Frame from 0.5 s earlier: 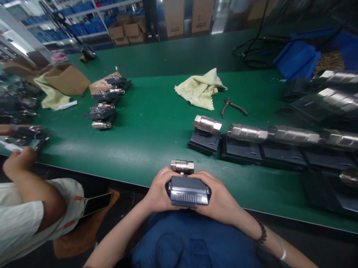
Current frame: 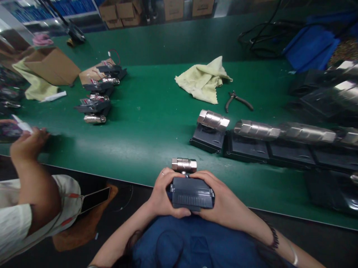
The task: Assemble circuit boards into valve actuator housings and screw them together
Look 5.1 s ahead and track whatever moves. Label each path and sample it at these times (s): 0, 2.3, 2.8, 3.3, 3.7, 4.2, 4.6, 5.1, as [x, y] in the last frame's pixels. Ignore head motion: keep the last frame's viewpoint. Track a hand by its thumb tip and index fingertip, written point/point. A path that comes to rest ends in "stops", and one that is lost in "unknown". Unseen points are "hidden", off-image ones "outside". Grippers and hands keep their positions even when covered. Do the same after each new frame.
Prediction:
dark gray valve actuator with steel valve: [191, 190] hidden [322, 186] stops
dark gray valve actuator with steel valve: [95, 112] [108, 125] [165, 187] [189, 165] [183, 156] [189, 152] [190, 152] [196, 153]
left hand: [193, 216]/[185, 179] [109, 122]/[105, 121] [161, 175]/[161, 155] [179, 172]/[170, 160] [166, 181]/[162, 166] [193, 188]/[200, 184] [186, 191]/[193, 182] [182, 168]/[188, 168]

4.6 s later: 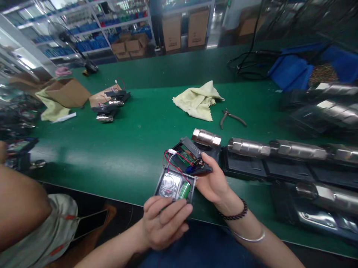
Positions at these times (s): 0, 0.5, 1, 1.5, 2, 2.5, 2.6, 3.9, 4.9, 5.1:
left hand: [181, 213]/[189, 203] [175, 188]/[181, 188] [189, 190]/[207, 187] [191, 183]/[189, 173] [186, 182]/[188, 185] [187, 194]/[194, 185] [186, 183]/[191, 170] [182, 186]/[183, 168] [179, 185]/[163, 164] [187, 191]/[167, 170]

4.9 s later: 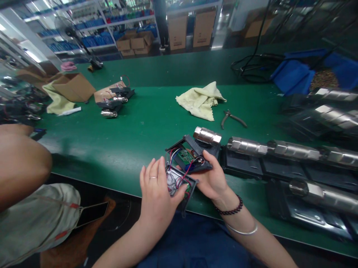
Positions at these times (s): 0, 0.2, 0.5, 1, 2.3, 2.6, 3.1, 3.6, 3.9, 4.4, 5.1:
dark gray valve actuator with steel valve: [183, 170] [183, 170] [183, 171] [184, 170] [188, 172] [190, 172] [183, 181] [179, 183] [176, 188] [175, 194] [175, 193]
left hand: [179, 179]/[166, 158] [187, 184]/[169, 164] [179, 191]/[178, 171] [168, 191]/[179, 186] [186, 186]/[169, 165] [187, 190]/[184, 173] [185, 195]/[183, 181] [181, 191]/[160, 162] [177, 202]/[156, 164] [159, 195]/[161, 168] [169, 178]/[176, 157]
right hand: [202, 150]/[187, 151] [201, 152]/[186, 152] [200, 152]/[185, 153] [199, 152]/[187, 152] [201, 172]/[191, 157] [199, 174]/[190, 159] [181, 190]/[180, 166] [178, 197]/[178, 168] [176, 204]/[172, 175] [177, 211]/[171, 183] [179, 213]/[174, 181]

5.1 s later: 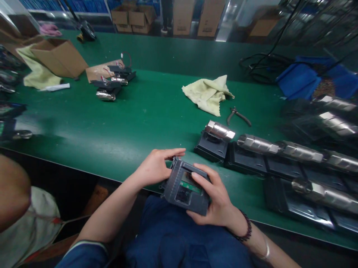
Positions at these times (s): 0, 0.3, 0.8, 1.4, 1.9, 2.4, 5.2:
dark gray valve actuator with steel valve: [186, 186] [185, 186] [183, 184] [184, 181] [192, 196] [213, 185] [265, 189]
dark gray valve actuator with steel valve: [107, 90] [107, 90] [107, 90] [107, 90] [107, 90] [107, 90] [179, 193]
left hand: [178, 171]/[185, 150] [166, 190]/[173, 157] [177, 205]/[175, 156] [175, 200]/[173, 158] [181, 208]/[180, 175] [191, 188]/[207, 182] [182, 191]/[176, 166]
right hand: [189, 205]/[190, 175] [188, 202]/[184, 173] [190, 199]/[182, 170] [190, 195]/[182, 167] [196, 206]/[194, 171] [224, 198]/[220, 188] [206, 182]/[178, 177]

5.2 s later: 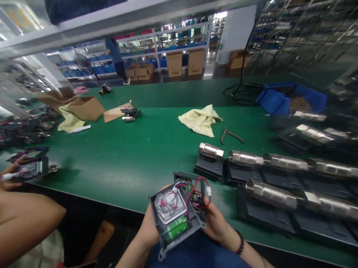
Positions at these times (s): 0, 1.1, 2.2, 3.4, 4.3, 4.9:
dark gray valve actuator with steel valve: [180, 210] [189, 184] [197, 182] [200, 179] [197, 179] [195, 181]
left hand: [182, 208]/[178, 186] [175, 179]/[186, 182] [192, 191]/[193, 189] [188, 186]/[206, 179] [194, 194]/[198, 179] [199, 205]/[195, 198]
right hand: [203, 199]/[180, 197] [201, 155]/[185, 159] [205, 156]/[192, 157] [208, 157]/[195, 159] [211, 159]/[199, 161] [215, 162]/[199, 163]

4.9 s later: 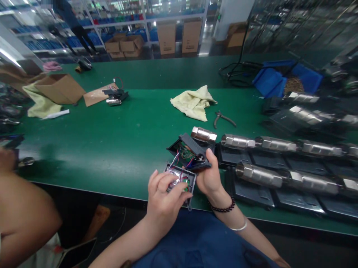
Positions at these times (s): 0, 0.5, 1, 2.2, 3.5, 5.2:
dark gray valve actuator with steel valve: [186, 168] [186, 169] [188, 171] [180, 186] [175, 197] hidden
left hand: [189, 190]/[186, 184] [189, 186]/[191, 189] [187, 184]/[181, 169] [173, 200]/[163, 175] [171, 213]/[166, 185] [115, 102]/[108, 100]
right hand: [207, 147]/[190, 149] [206, 147]/[190, 151] [207, 161]/[188, 156] [182, 202]/[177, 174] [181, 216]/[177, 190] unknown

